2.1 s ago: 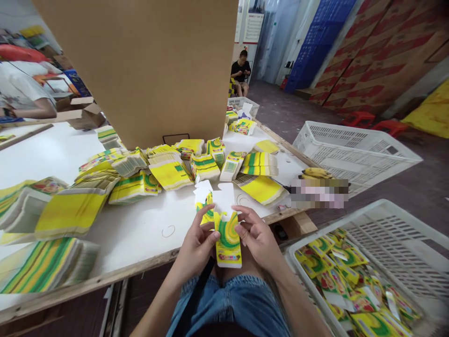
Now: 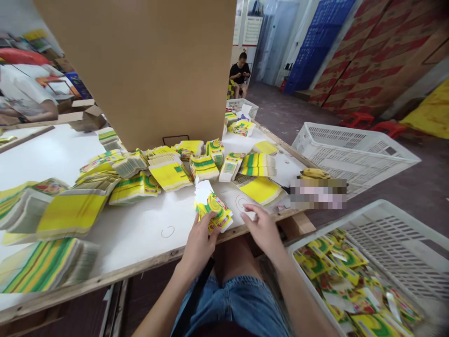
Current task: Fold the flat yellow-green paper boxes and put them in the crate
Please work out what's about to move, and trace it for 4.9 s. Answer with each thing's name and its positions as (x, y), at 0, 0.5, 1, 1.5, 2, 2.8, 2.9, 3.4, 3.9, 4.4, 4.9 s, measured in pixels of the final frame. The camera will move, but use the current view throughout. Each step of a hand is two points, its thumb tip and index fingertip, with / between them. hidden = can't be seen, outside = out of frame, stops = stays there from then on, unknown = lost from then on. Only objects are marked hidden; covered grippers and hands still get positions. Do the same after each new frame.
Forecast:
yellow-green paper box: (216, 211) (222, 223) (221, 227) (227, 241) (232, 251) (232, 247) (232, 246) (244, 247) hidden hidden hidden
yellow-green paper box: hidden hidden hidden (210, 206) (210, 206) (210, 206) (210, 206) (210, 206) (216, 211) (220, 221) (222, 223)
left hand: (219, 227)/(220, 215) (213, 221)/(217, 211) (219, 220)/(218, 216) (224, 237)/(217, 217) (226, 244)/(221, 219) (231, 240)/(229, 219) (231, 241)/(230, 219) (237, 239)/(233, 219) (223, 230)/(223, 215) (212, 218)/(219, 211) (219, 218)/(213, 210)
right hand: (244, 214)/(244, 207) (233, 223)/(231, 218) (227, 229)/(228, 234) (233, 224)/(231, 214) (240, 218)/(239, 220) (232, 234)/(230, 221) (233, 233)/(232, 221) (253, 231)/(249, 221) (231, 212)/(233, 205) (230, 221)/(228, 218) (226, 226)/(228, 230)

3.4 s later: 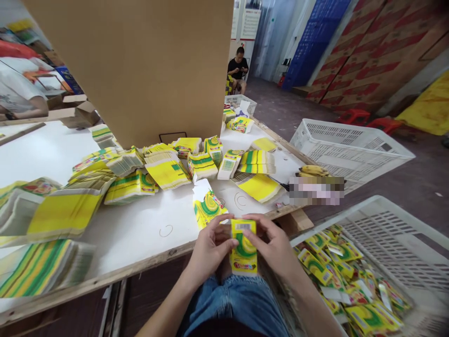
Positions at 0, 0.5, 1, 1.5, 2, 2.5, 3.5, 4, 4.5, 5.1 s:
yellow-green paper box: (209, 206) (215, 210) (220, 221) (222, 223) (228, 243) (232, 246) (231, 243) (282, 231) hidden hidden
yellow-green paper box: hidden hidden hidden hidden (208, 205) (208, 205) (208, 205) (208, 205) (225, 211) (226, 229)
left hand: (236, 238)/(233, 217) (222, 228)/(222, 214) (212, 217)/(218, 209) (218, 217)/(212, 209) (226, 239)/(219, 218) (228, 241)/(221, 209) (230, 237)/(229, 216) (234, 231)/(233, 215) (219, 225)/(219, 213) (219, 221)/(223, 214)
right hand: (253, 229)/(249, 219) (230, 210)/(232, 203) (229, 220)/(228, 216) (225, 225)/(227, 229) (234, 224)/(231, 216) (239, 221)/(239, 210) (236, 229)/(231, 217) (280, 227)/(277, 219) (232, 208)/(232, 204) (230, 228)/(228, 225)

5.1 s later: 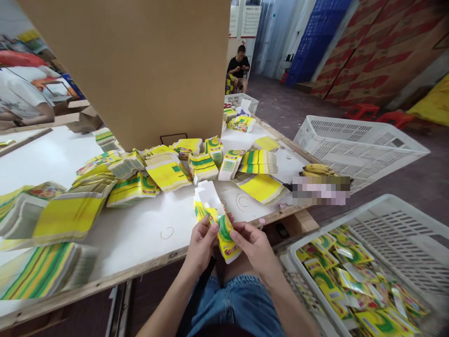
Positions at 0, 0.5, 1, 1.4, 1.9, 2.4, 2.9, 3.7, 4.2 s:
yellow-green paper box: (224, 232) (228, 235) (233, 251) (233, 247) (245, 247) hidden hidden hidden hidden
yellow-green paper box: hidden (208, 209) (208, 209) (208, 209) (208, 209) (217, 212) (225, 226) (231, 237) (235, 248)
left hand: (218, 223)/(223, 217) (226, 231)/(216, 207) (230, 245)/(225, 216) (233, 241)/(232, 218) (244, 243)/(240, 222) (222, 228)/(223, 216) (218, 222)/(224, 212) (229, 233)/(222, 209) (232, 245)/(229, 219)
right hand: (230, 231)/(228, 228) (235, 229)/(237, 210) (244, 219)/(242, 216) (237, 232)/(234, 218) (252, 226)/(248, 224) (234, 213)/(235, 206) (234, 222)/(232, 218) (237, 228)/(237, 210) (249, 218)/(243, 212)

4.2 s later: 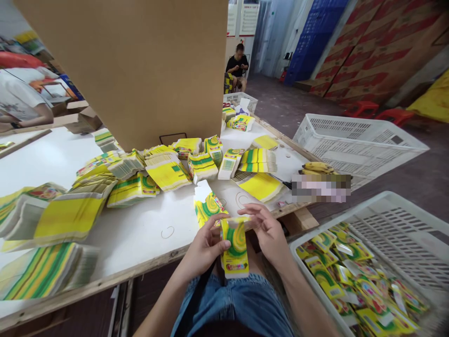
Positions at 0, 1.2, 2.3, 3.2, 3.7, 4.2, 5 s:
yellow-green paper box: (234, 246) (363, 259) hidden hidden hidden hidden hidden
yellow-green paper box: (209, 206) (213, 209) (221, 225) (237, 254) (235, 246) (236, 247) (261, 244)
left hand: (232, 243)/(229, 218) (222, 227)/(217, 210) (221, 218)/(219, 213) (232, 247)/(226, 216) (233, 240)/(234, 219) (235, 242)/(233, 220) (236, 236)/(230, 213)
right hand: (249, 216)/(243, 210) (274, 219)/(277, 212) (227, 227)/(229, 231) (243, 222)/(241, 226) (238, 232)/(236, 221) (237, 238)/(236, 222) (268, 233)/(268, 219)

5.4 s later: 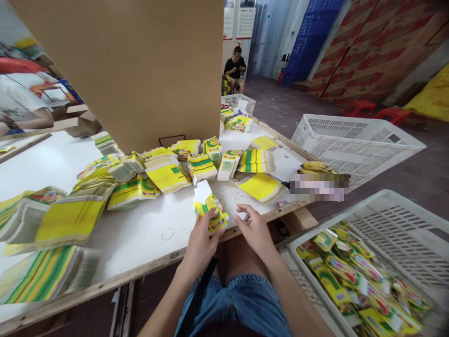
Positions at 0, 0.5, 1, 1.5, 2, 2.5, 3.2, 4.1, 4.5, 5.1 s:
yellow-green paper box: (213, 212) (219, 230) (223, 231) (219, 228) (228, 240) (234, 251) (234, 249) hidden hidden hidden
yellow-green paper box: hidden hidden hidden hidden (210, 207) (210, 207) (210, 207) (215, 213) (225, 221) (223, 229)
left hand: (222, 229)/(220, 212) (214, 221)/(218, 210) (218, 240)/(223, 219) (219, 222)/(217, 218) (226, 234)/(219, 215) (229, 244)/(224, 221) (232, 241)/(228, 222) (221, 229)/(221, 217) (213, 221)/(213, 209) (220, 223)/(221, 217)
right hand: (238, 217)/(238, 208) (230, 222)/(229, 219) (232, 224)/(230, 222) (225, 229)/(225, 233) (235, 229)/(233, 214) (244, 223)/(244, 218) (238, 232)/(231, 221) (236, 216)/(238, 207) (235, 216)/(234, 214) (228, 228)/(229, 230)

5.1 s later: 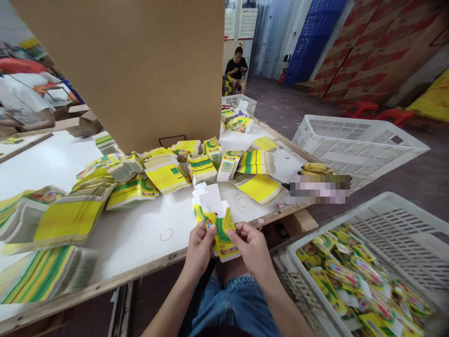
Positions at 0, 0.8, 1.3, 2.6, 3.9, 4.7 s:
yellow-green paper box: (220, 231) (233, 256) (233, 249) hidden hidden hidden
yellow-green paper box: hidden (207, 209) (207, 209) (210, 213) (222, 233) (234, 263)
left hand: (218, 224)/(220, 218) (228, 251)/(221, 218) (232, 247)/(231, 222) (217, 228)/(213, 211) (218, 225)/(216, 215) (227, 252)/(223, 225)
right hand: (227, 230)/(227, 232) (238, 226)/(237, 237) (237, 237)/(234, 222) (296, 233)/(293, 228) (228, 230)/(229, 236) (240, 228)/(241, 242)

